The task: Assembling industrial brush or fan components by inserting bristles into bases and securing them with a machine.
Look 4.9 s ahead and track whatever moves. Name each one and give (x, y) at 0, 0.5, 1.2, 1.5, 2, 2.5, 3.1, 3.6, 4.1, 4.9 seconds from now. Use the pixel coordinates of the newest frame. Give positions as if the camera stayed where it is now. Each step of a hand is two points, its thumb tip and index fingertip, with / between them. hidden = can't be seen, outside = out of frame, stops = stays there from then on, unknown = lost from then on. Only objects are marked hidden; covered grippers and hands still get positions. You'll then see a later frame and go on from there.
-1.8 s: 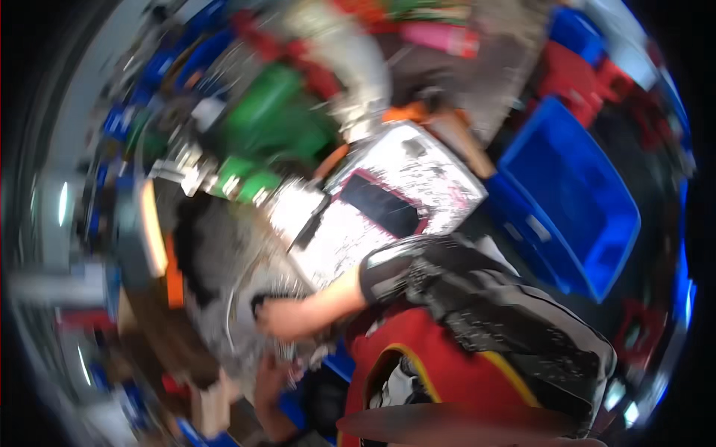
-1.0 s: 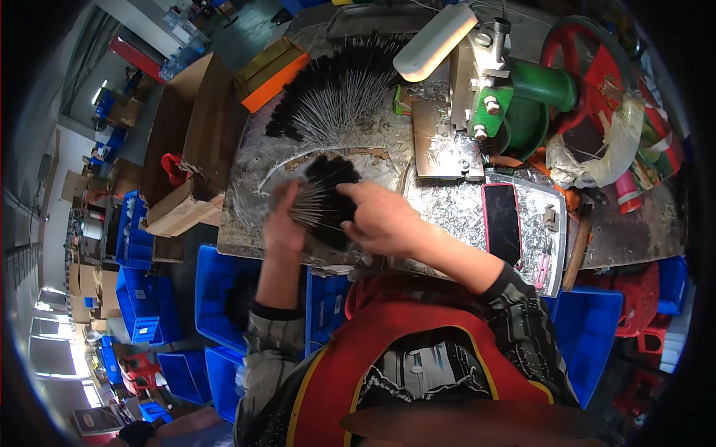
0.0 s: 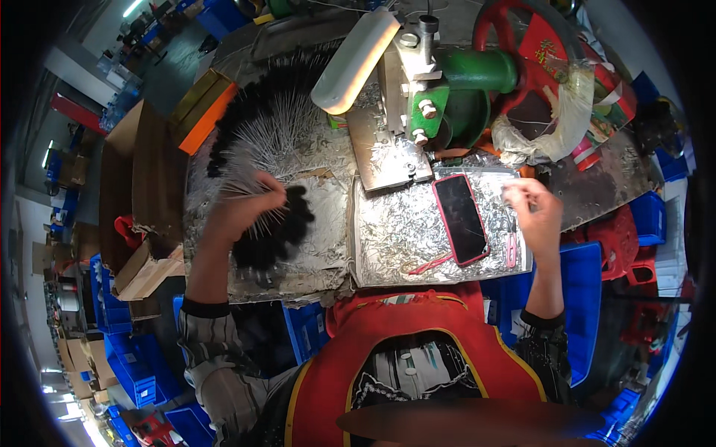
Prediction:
bundle of black wire brushes: (266, 215) (346, 188) (348, 179) (347, 180) (345, 180) (346, 178) (350, 174) (350, 171) (359, 179) (352, 182)
left hand: (278, 199)/(277, 195) (327, 164)/(330, 155) (335, 156)/(334, 146) (335, 155)/(333, 147) (333, 154)/(330, 149) (326, 151)/(324, 150) (326, 150)/(321, 146) (329, 148)/(322, 145) (344, 153)/(341, 143) (333, 162)/(328, 152)
right hand: (514, 188)/(511, 182) (531, 134)/(529, 136) (538, 130)/(539, 128) (550, 111)/(553, 124) (542, 121)/(540, 126) (553, 98)/(559, 115) (558, 87)/(569, 113) (557, 91)/(565, 111) (533, 132)/(532, 130) (550, 116)/(548, 120)

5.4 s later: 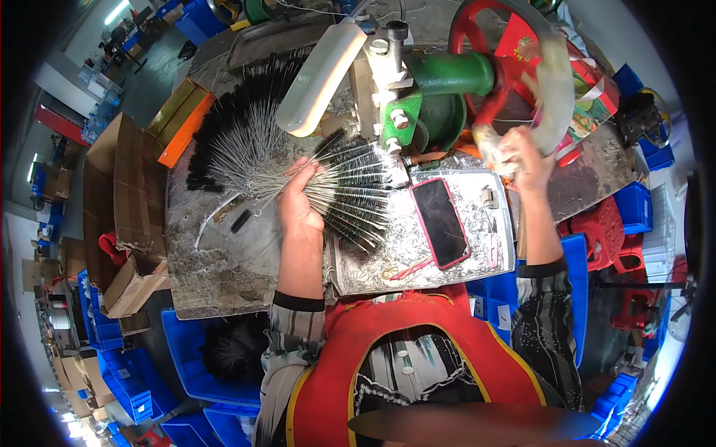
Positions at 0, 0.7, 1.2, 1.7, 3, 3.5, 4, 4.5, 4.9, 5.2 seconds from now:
left hand: (313, 168)/(306, 158) (312, 164)/(302, 156) (303, 165)/(297, 158) (301, 161)/(294, 156) (314, 162)/(314, 155) (314, 158)/(315, 151) (312, 164)/(313, 152) (310, 163)/(309, 153) (318, 165)/(322, 158) (313, 166)/(314, 153)
right hand: (518, 129)/(515, 132) (528, 116)/(528, 121) (519, 124)/(520, 124) (513, 132)/(514, 130) (529, 122)/(524, 122) (528, 121)/(523, 122) (525, 124)/(521, 126) (525, 121)/(520, 123) (515, 131)/(516, 130) (520, 130)/(518, 126)

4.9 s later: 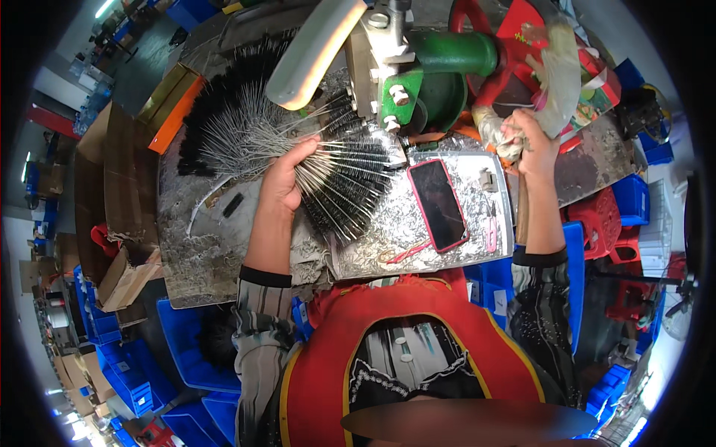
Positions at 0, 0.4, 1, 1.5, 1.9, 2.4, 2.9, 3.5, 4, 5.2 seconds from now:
left hand: (311, 146)/(316, 139) (307, 147)/(307, 134) (310, 149)/(314, 137) (305, 147)/(304, 134) (309, 140)/(306, 129) (300, 147)/(294, 133) (300, 147)/(293, 135) (300, 146)/(292, 137) (300, 144)/(292, 135) (312, 153)/(308, 145)
right hand: (517, 114)/(518, 113) (523, 112)/(520, 108) (521, 112)/(517, 112) (521, 111)/(520, 108) (533, 97)/(535, 108) (524, 108)/(521, 107) (526, 108)/(524, 111) (529, 106)/(529, 106) (521, 113)/(517, 114) (520, 109)/(517, 108)

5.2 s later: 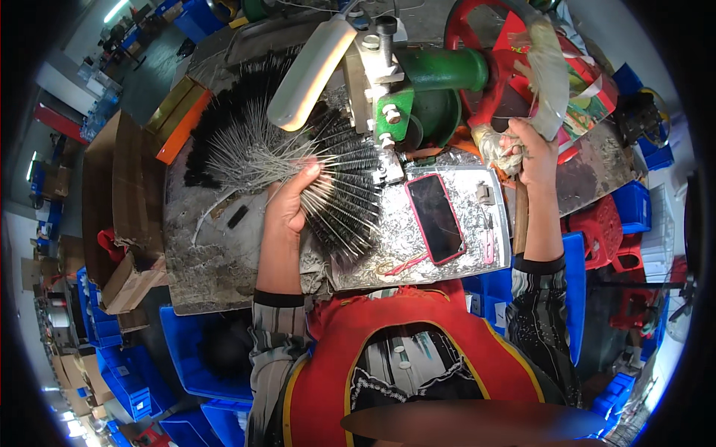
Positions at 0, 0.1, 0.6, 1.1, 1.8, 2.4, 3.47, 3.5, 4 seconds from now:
left hand: (314, 167)/(311, 159) (315, 167)/(313, 161) (309, 164)/(307, 158) (310, 157)/(306, 154) (309, 155)/(301, 152) (307, 148)/(302, 149) (302, 156)/(306, 156) (302, 156)/(306, 156) (313, 155)/(317, 151)
right hand: (515, 123)/(512, 122) (519, 120)/(516, 119) (517, 121)/(515, 120) (509, 128)/(512, 126) (521, 117)/(521, 120) (525, 111)/(526, 118) (524, 115)/(524, 120) (525, 113)/(527, 121) (517, 121)/(514, 121)

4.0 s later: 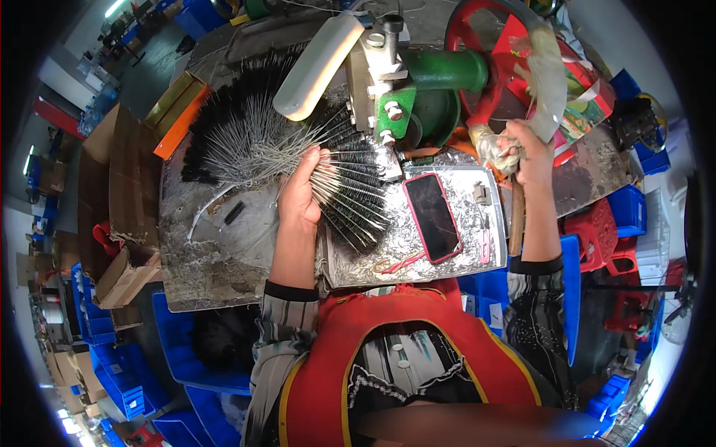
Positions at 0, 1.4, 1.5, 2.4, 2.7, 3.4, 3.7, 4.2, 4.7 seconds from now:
left hand: (313, 154)/(316, 150) (307, 157)/(303, 151) (308, 156)/(303, 150) (316, 154)/(312, 146) (315, 154)/(310, 146) (314, 151)/(308, 144) (315, 147)/(309, 140) (307, 149)/(301, 144) (317, 167)/(318, 163)
right hand: (514, 123)/(512, 123) (513, 126)/(509, 126) (520, 118)/(518, 123) (518, 120)/(517, 120) (522, 118)/(520, 122) (522, 115)/(522, 121) (506, 133)/(504, 135) (524, 115)/(522, 119) (499, 132)/(495, 134)

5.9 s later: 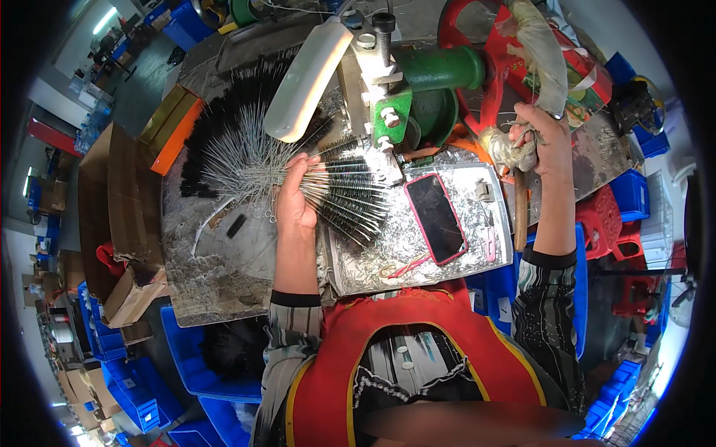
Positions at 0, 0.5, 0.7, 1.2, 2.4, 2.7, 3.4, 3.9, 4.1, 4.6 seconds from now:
left hand: (304, 162)/(304, 155) (300, 166)/(304, 162) (298, 165)/(307, 165) (297, 158)/(304, 157) (313, 166)/(319, 164) (310, 171)/(318, 168) (301, 174)/(306, 161) (305, 173)/(306, 161) (304, 173)/(305, 160) (301, 170)/(299, 158)

